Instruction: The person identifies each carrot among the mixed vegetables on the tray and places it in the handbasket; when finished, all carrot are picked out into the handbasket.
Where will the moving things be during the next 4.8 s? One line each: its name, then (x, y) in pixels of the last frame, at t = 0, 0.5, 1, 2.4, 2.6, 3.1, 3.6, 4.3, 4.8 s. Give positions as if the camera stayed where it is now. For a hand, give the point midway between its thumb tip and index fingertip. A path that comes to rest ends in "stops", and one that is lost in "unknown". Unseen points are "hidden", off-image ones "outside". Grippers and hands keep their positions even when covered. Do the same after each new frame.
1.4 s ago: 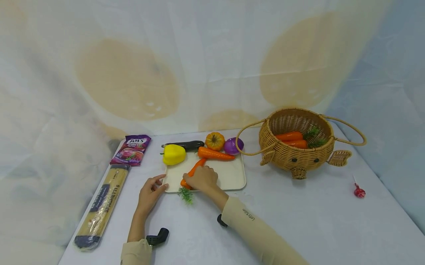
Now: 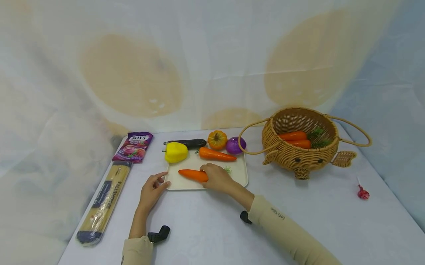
orange carrot with long green leaves: (196, 175) (199, 174) (206, 173) (222, 172) (223, 174) (230, 171) (240, 166) (253, 151) (272, 131)
right hand: (202, 177) (207, 177) (215, 175) (229, 172) (231, 174) (239, 173) (248, 167) (260, 153) (280, 133)

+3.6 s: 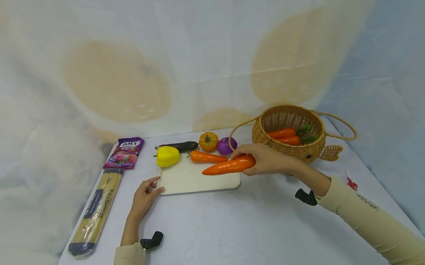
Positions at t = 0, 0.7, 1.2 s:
orange carrot with long green leaves: (230, 166) (242, 151) (260, 130)
right hand: (238, 167) (249, 153) (268, 131)

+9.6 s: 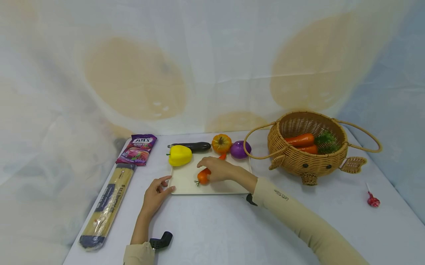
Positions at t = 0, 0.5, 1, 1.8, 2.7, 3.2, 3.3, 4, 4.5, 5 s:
orange carrot with short green stem: (212, 169) (211, 169) (208, 172) (209, 172) (219, 176) (224, 178) (225, 179) (239, 177) (251, 174) (270, 158)
right hand: (204, 172) (206, 170) (204, 174) (216, 176) (227, 176) (232, 178) (233, 179) (246, 178) (260, 172) (280, 159)

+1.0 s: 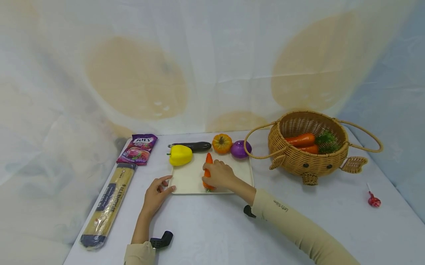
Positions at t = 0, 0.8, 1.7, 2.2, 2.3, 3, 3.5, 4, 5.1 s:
orange carrot with short green stem: (209, 172) (209, 172) (220, 175) (225, 178) (226, 179) (239, 177) (252, 173) (271, 158) (301, 132)
right hand: (204, 174) (217, 176) (228, 176) (233, 178) (234, 178) (247, 178) (260, 172) (280, 159) (309, 131)

